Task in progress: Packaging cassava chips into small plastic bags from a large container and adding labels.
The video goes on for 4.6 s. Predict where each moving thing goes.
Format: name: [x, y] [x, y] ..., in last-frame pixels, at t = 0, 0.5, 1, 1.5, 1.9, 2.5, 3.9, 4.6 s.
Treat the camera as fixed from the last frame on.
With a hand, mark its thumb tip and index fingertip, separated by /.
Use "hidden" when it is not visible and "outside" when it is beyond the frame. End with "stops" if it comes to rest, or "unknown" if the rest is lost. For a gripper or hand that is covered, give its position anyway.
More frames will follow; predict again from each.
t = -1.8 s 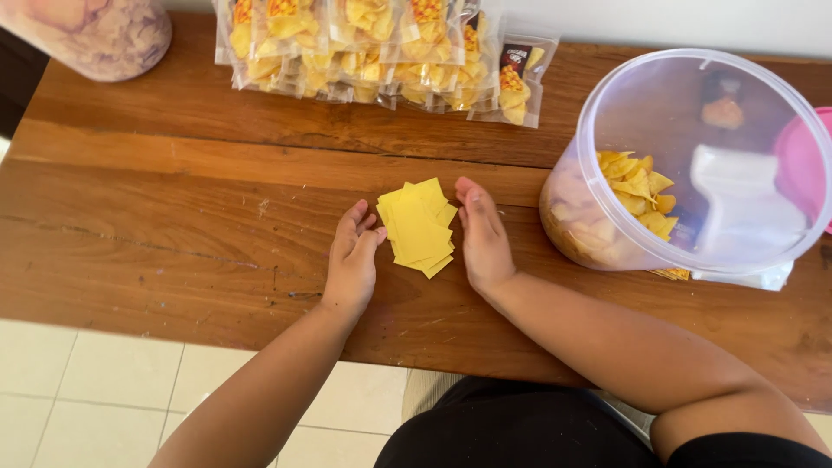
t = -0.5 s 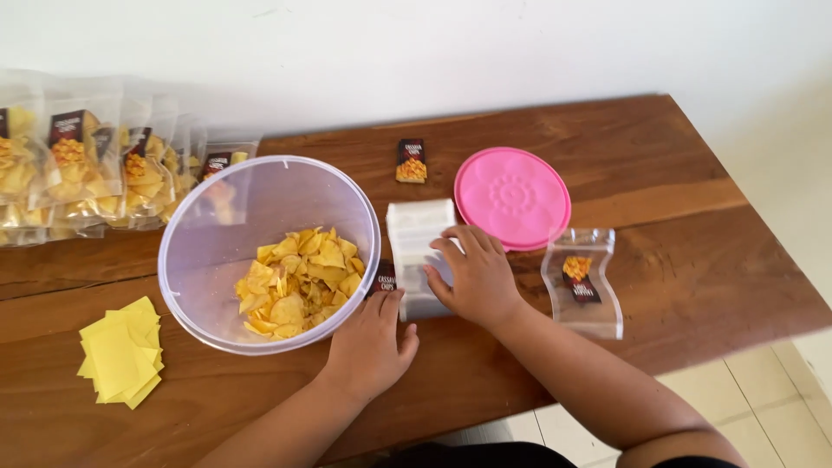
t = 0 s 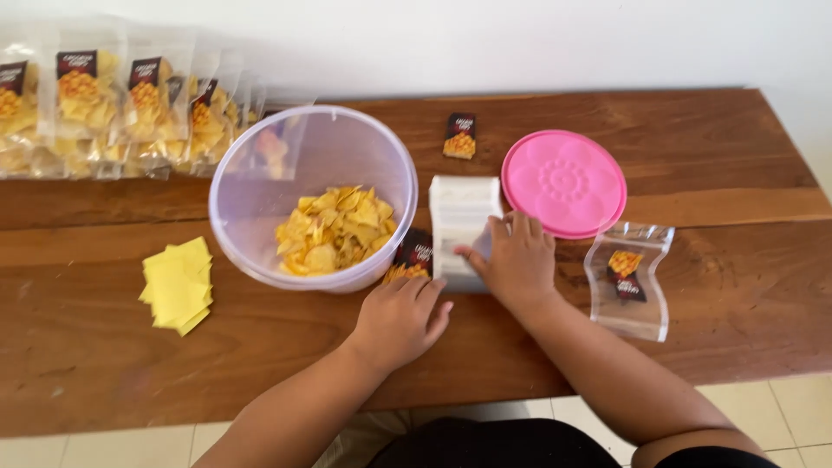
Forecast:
left hand: [445, 302]/[440, 283] [403, 340]/[406, 321] [414, 337]/[418, 326] [408, 346]/[414, 338] [408, 347]/[411, 340] [406, 349]/[409, 339] [407, 350]/[409, 340] [437, 327]/[452, 285]
right hand: [460, 250]/[495, 221] [451, 279]/[456, 218] [442, 227]/[523, 230] [441, 235]/[511, 215] [427, 237]/[492, 208] [461, 228]/[478, 229] [445, 235]/[464, 232] [491, 222]/[474, 213]

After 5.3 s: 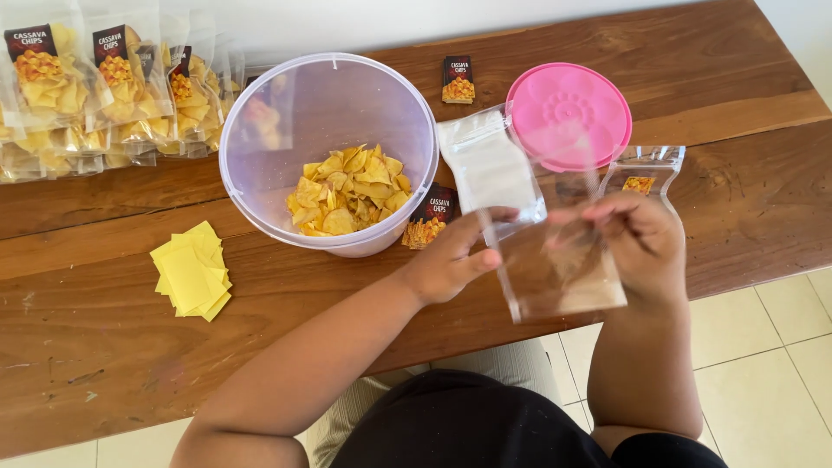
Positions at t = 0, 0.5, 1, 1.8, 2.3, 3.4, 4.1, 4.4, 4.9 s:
large translucent tub of chips: [331, 156] [331, 156] [331, 156] [331, 156] [331, 156] [331, 156] [340, 146] [340, 111] [346, 97]
clear zip pouch: [549, 234] [419, 294] [350, 316] [355, 315] [349, 315] [372, 296] [362, 274] stops
left hand: [499, 256]/[516, 215] [430, 318]/[433, 228] [315, 354]/[329, 253] [311, 307]/[299, 275] [254, 324]/[246, 271] [315, 286]/[281, 266] [347, 205]/[349, 185] [351, 178]/[348, 146] [347, 172]/[347, 124]
right hand: [599, 210]/[591, 220] [426, 329]/[428, 258] [393, 365]/[380, 310] [439, 255]/[432, 228] [428, 312]/[391, 304] [427, 296]/[425, 278] [433, 243]/[432, 202] [433, 250]/[438, 207] [436, 227]/[439, 211]

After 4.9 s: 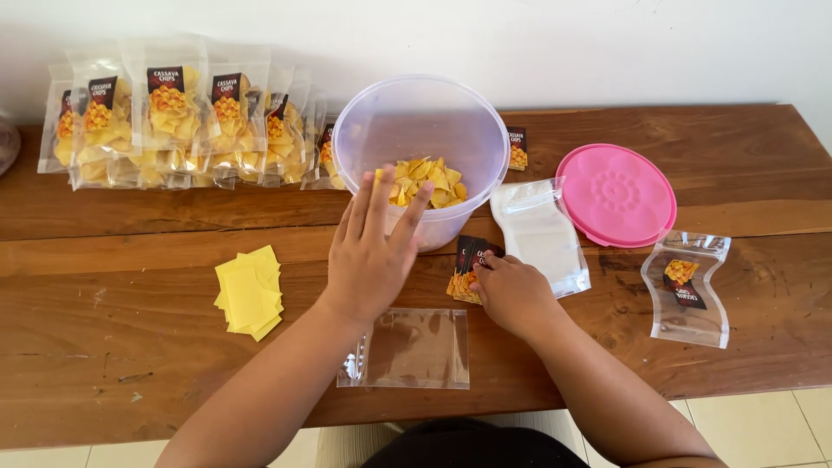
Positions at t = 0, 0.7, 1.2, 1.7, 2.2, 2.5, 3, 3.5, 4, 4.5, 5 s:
cassava chips sticker label: [477, 270] [462, 262] [441, 324] stops
left hand: [411, 225]/[427, 188] [454, 322]/[443, 294] [453, 324]/[458, 301] [455, 303]/[448, 305] [455, 306]/[447, 310] [458, 314]/[452, 316] [461, 318]/[453, 320] [452, 318]/[445, 317] [451, 315]/[445, 317] [452, 317]/[445, 319] [454, 324]/[448, 323]
right hand: [476, 283]/[479, 268] [482, 281]/[472, 265] [463, 302]/[460, 292] [461, 311]/[456, 310] [462, 316]/[460, 314] [463, 319]/[460, 318] [460, 327]/[460, 322] [464, 328]/[461, 323] [462, 324]/[459, 320] [465, 323]/[461, 322] [465, 330]/[459, 328]

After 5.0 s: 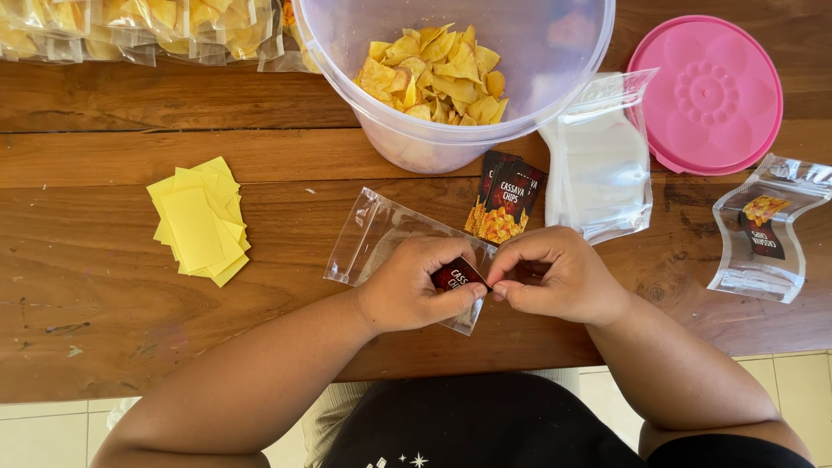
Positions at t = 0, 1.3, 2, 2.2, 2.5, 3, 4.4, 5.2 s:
cassava chips sticker label: [455, 279] [457, 269] [490, 255] [487, 257] [473, 234] [380, 270] [338, 293] [442, 284]
yellow sticker backing paper: hidden hidden hidden [491, 257] [502, 232] [402, 264] [178, 227] [178, 227]
left hand: [483, 285]/[474, 280] [484, 270]/[474, 263] [490, 277]/[483, 258] [482, 260]/[476, 258] [456, 240]/[451, 240] [360, 289]/[360, 286] [325, 291]/[336, 296] [362, 269]/[348, 268]
right hand: [496, 290]/[488, 288] [498, 276]/[493, 274] [492, 266]/[495, 271] [490, 262]/[492, 266] [522, 245]/[523, 250] [423, 279]/[423, 282] [352, 318]/[374, 304] [448, 279]/[457, 273]

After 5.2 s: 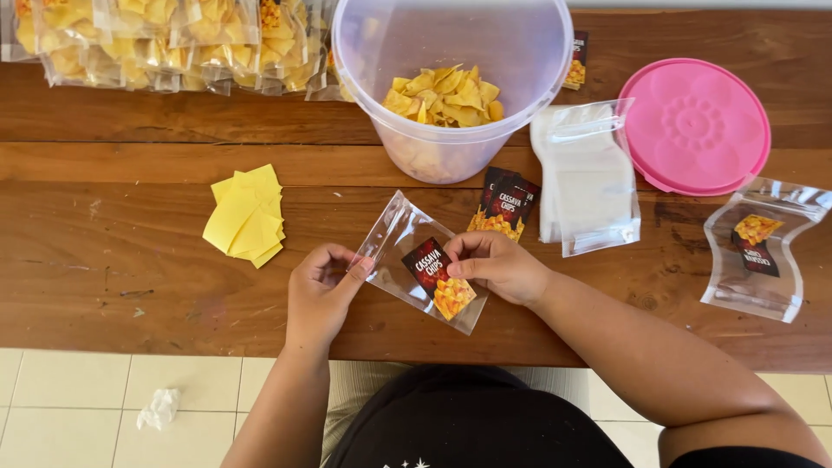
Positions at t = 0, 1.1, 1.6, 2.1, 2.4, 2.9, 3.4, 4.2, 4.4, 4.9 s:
clear zip pouch: [422, 263] [396, 249] [412, 252] [412, 248] [409, 249] [408, 249] [412, 251] [409, 243] [408, 241] [401, 236]
cassava chips sticker label: [439, 278] [455, 294] [447, 288] [443, 276] [444, 277] [444, 278] [441, 276] [439, 276] [438, 275] [424, 256]
left hand: [371, 262]/[360, 262] [337, 267]/[421, 176] [366, 236]/[446, 185] [366, 259]/[449, 189] [362, 265]/[446, 190] [367, 274]/[447, 196] [373, 282]/[451, 197] [370, 256]/[447, 197] [368, 254]/[448, 196] [362, 247]/[439, 189]
right hand: [444, 274]/[453, 271] [469, 282]/[471, 284] [458, 281]/[465, 283] [457, 273]/[464, 270] [459, 272]/[466, 268] [456, 270]/[463, 266] [453, 268]/[460, 262] [450, 270]/[456, 264] [451, 269]/[456, 263] [458, 262]/[459, 261]

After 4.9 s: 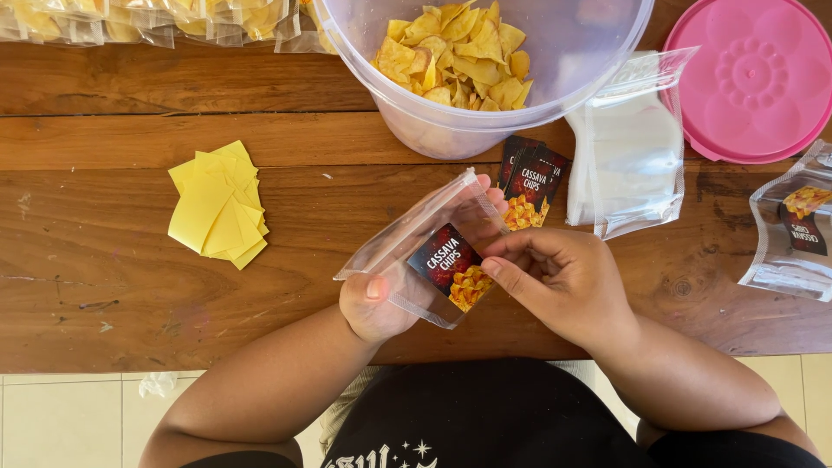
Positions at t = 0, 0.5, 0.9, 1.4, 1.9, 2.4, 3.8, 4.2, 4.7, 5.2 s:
clear zip pouch: [426, 250] [426, 249] [423, 250] [401, 235] [396, 230] [422, 253] [489, 334] [514, 323] [463, 347] [491, 231]
cassava chips sticker label: [451, 266] [451, 263] [445, 263] [424, 248] [416, 243] [437, 262] [481, 349] [530, 337] [492, 352] [474, 225]
left hand: [384, 283]/[472, 185] [379, 276]/[479, 187] [368, 259]/[479, 190] [329, 245]/[446, 163] [319, 237]/[434, 158] [363, 261]/[473, 183] [405, 237]/[490, 256] [469, 307]/[476, 305] [458, 371]/[454, 354] [480, 302]/[458, 307]
right hand: [487, 263]/[486, 258] [439, 389]/[421, 279] [433, 389]/[411, 268] [436, 386]/[428, 250] [448, 386]/[432, 253] [448, 372]/[443, 232] [520, 294]/[520, 285] [501, 275]/[510, 233] [514, 317]/[547, 283] [455, 324]/[460, 304]

